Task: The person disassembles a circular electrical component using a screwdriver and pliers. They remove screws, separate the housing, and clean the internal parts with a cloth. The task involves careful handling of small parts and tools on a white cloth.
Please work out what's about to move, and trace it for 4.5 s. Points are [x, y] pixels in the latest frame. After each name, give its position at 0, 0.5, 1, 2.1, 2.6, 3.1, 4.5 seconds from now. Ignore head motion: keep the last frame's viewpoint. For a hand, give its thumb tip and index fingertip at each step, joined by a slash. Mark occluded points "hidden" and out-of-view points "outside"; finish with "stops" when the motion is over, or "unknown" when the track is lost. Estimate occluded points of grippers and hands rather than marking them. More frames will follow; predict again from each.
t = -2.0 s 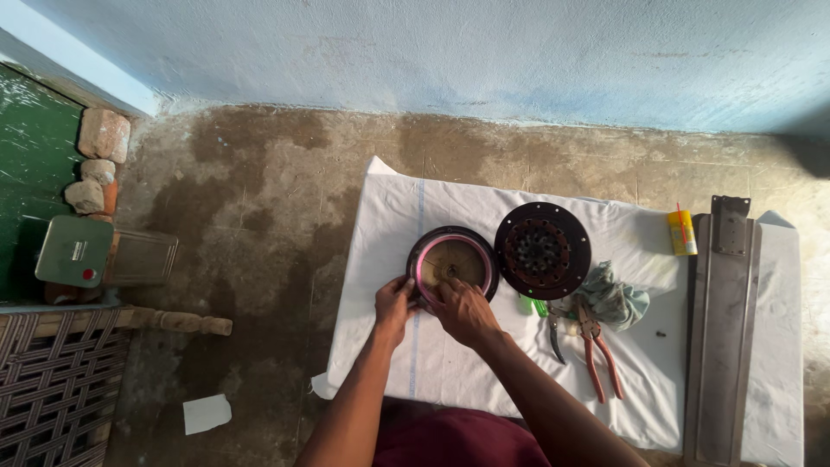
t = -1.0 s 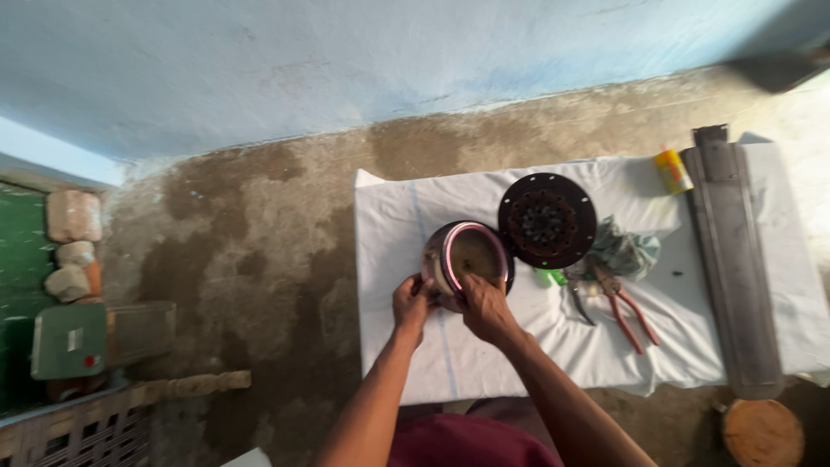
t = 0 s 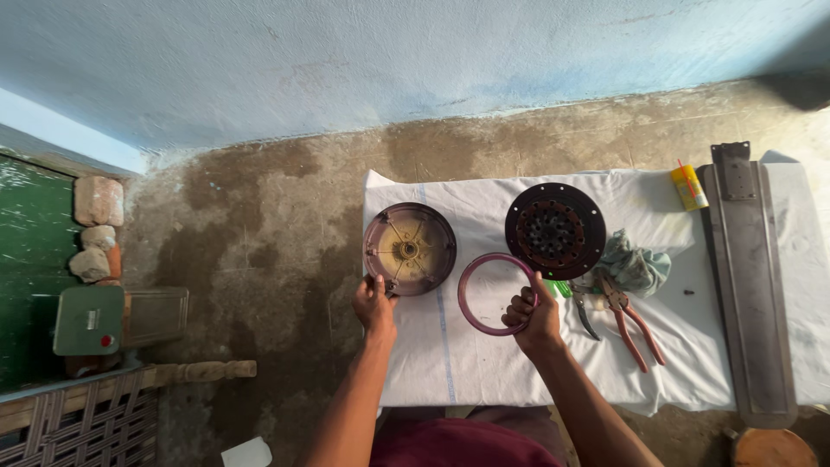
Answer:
pink metal rotor ring: [498, 294] [465, 295] [460, 294] [425, 311] [427, 308] [420, 252] [444, 264]
round brown motor housing cover: [410, 249] [416, 244] [438, 248] [472, 268] [499, 294] [501, 310] [476, 300]
grey-green cleaning rag: [637, 266] [637, 266] [637, 266] [637, 266] [637, 266] [637, 266] [655, 260]
left hand: [381, 276]/[382, 272] [381, 271]/[384, 266] [400, 270]/[405, 264] [431, 287]/[435, 283] [403, 312]/[384, 309] [393, 265]/[381, 266] [425, 289]/[447, 276]
right hand: [541, 271]/[536, 303] [505, 268]/[499, 295] [490, 294]/[496, 284] [533, 281]/[515, 279] [542, 305]/[538, 294] [544, 323]/[541, 309] [668, 258]/[675, 245]

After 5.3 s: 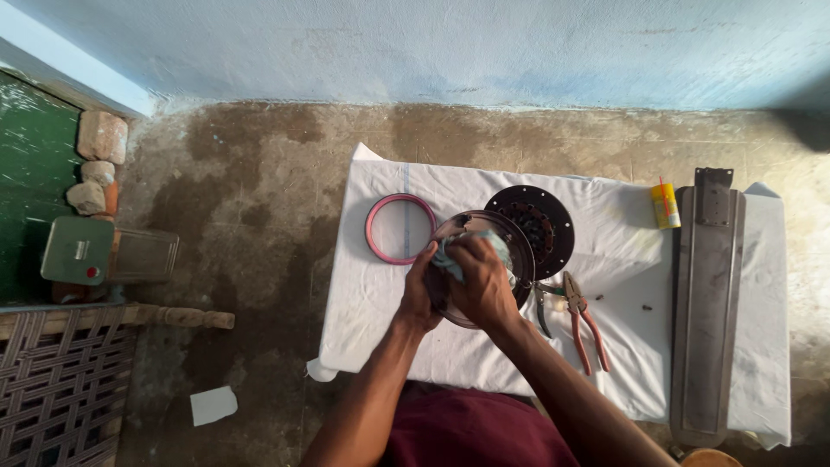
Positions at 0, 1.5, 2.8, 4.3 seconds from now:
round brown motor housing cover: [480, 267] [462, 257] [459, 260] [455, 257]
grey-green cleaning rag: [469, 253] [466, 263] [452, 252] [460, 262]
left hand: [426, 247]/[455, 238] [420, 246]/[445, 233] [411, 250]/[436, 234] [403, 252]/[423, 229]
right hand: [449, 273]/[446, 252] [466, 285]/[465, 264] [450, 284]/[440, 268] [464, 287]/[450, 273]

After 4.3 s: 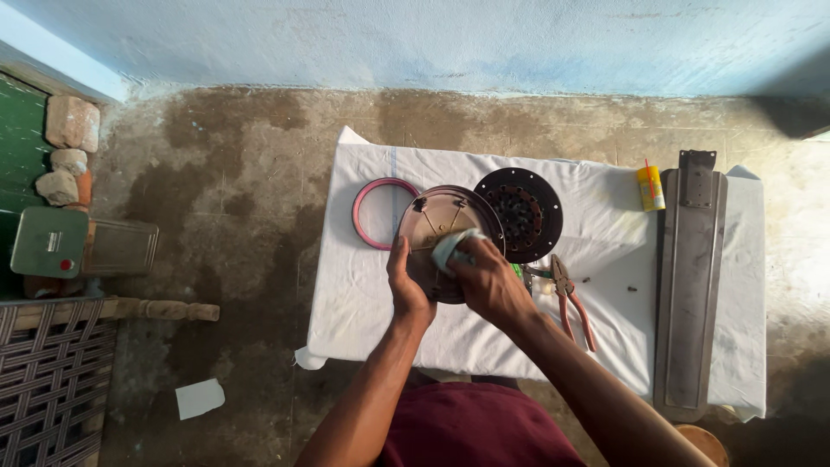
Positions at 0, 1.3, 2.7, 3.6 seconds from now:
round brown motor housing cover: [451, 244] [464, 255] [459, 248] [444, 268]
grey-green cleaning rag: [456, 249] [457, 239] [477, 258] [466, 250]
left hand: [399, 239]/[419, 216] [414, 234]/[437, 215] [405, 239]/[429, 216] [397, 256]/[413, 236]

